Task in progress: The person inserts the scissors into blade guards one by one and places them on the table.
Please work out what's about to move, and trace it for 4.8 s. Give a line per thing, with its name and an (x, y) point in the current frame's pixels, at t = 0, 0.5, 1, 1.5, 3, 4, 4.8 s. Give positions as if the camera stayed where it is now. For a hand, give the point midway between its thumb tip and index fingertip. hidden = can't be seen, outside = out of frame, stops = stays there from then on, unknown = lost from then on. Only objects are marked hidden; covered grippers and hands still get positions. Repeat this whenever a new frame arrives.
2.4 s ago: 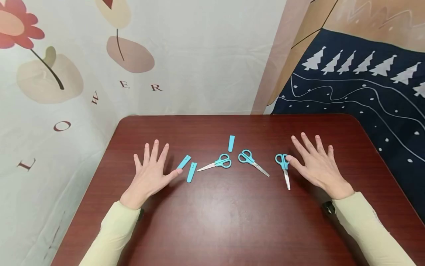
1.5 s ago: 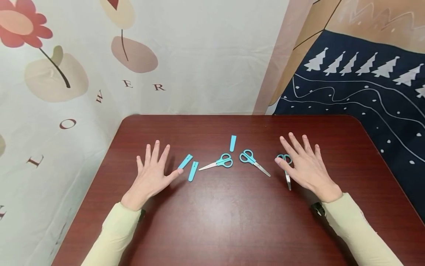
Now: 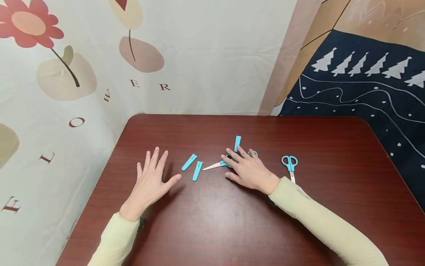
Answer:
blue-handled scissors: (221, 164) (224, 166) (229, 170) (244, 167) (271, 163) (263, 169) (257, 167)
blue blade guard: (197, 171) (197, 171) (197, 171) (197, 171) (204, 175) (207, 172) (211, 167)
right hand: (218, 166) (221, 167) (228, 169) (242, 169) (268, 164) (258, 170) (253, 170)

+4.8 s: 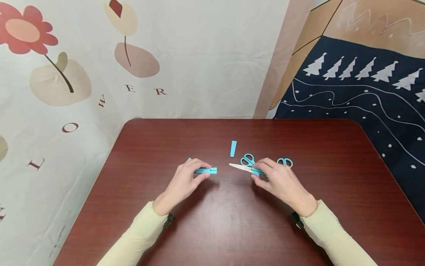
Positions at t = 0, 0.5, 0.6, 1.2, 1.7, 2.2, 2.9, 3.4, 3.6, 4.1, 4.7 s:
blue-handled scissors: (252, 170) (248, 171) (248, 171) (245, 172) (242, 173) (241, 173) (238, 174) stops
blue blade guard: (207, 171) (211, 170) (212, 170) (214, 170) (214, 171) (215, 172) (217, 173) (218, 174) stops
left hand: (204, 173) (209, 172) (209, 172) (211, 172) (212, 173) (213, 174) (216, 175) stops
right hand: (248, 173) (244, 172) (243, 172) (240, 174) (237, 175) (236, 175) (233, 176) stops

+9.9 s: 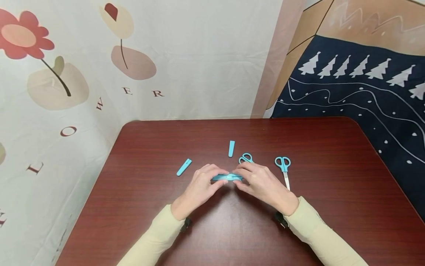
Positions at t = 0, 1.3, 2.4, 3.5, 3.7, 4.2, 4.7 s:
blue-handled scissors: (234, 177) (231, 177) (187, 162) (164, 161) (166, 161) (171, 156) (176, 155)
blue blade guard: (222, 177) (219, 179) (182, 170) (159, 171) (160, 171) (163, 160) (169, 155)
left hand: (222, 180) (218, 180) (177, 171) (155, 169) (156, 169) (158, 161) (164, 156)
right hand: (228, 180) (226, 176) (260, 165) stops

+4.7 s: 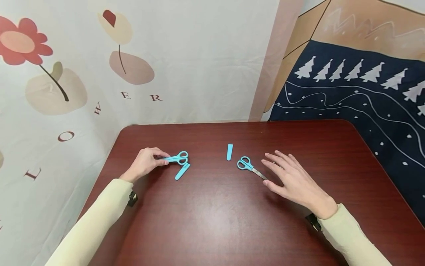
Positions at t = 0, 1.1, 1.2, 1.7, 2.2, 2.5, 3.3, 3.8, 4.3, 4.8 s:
blue-handled scissors: (283, 174) (283, 174) (283, 174) (283, 174) (283, 174) (286, 176) (291, 181) (295, 173) (291, 172) (289, 173)
left hand: (162, 160) (161, 154) (160, 153) (167, 165) (166, 173) (167, 174) (174, 174) (175, 168) (178, 170) (183, 177)
right hand: (258, 172) (256, 174) (256, 173) (264, 172) (274, 174) (279, 179) (287, 185) (291, 177) (287, 175) (285, 176)

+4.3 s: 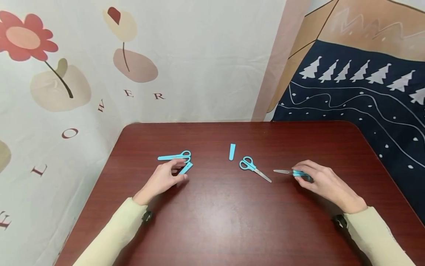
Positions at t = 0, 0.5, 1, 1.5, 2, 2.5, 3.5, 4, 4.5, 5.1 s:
blue-handled scissors: (294, 173) (292, 174) (289, 175) (289, 174) (285, 173) (277, 175) (266, 175) (257, 175) (249, 175) (246, 177)
blue blade guard: (186, 169) (187, 175) (187, 177) (187, 178) (186, 175) (193, 175) (202, 175) (210, 176) (213, 176) (215, 177)
left hand: (180, 168) (185, 175) (185, 179) (185, 180) (185, 177) (192, 177) (201, 178) (210, 178) (213, 178) (215, 178)
right hand: (290, 176) (288, 177) (285, 178) (285, 177) (280, 176) (272, 179) (261, 177) (253, 177) (246, 177) (242, 179)

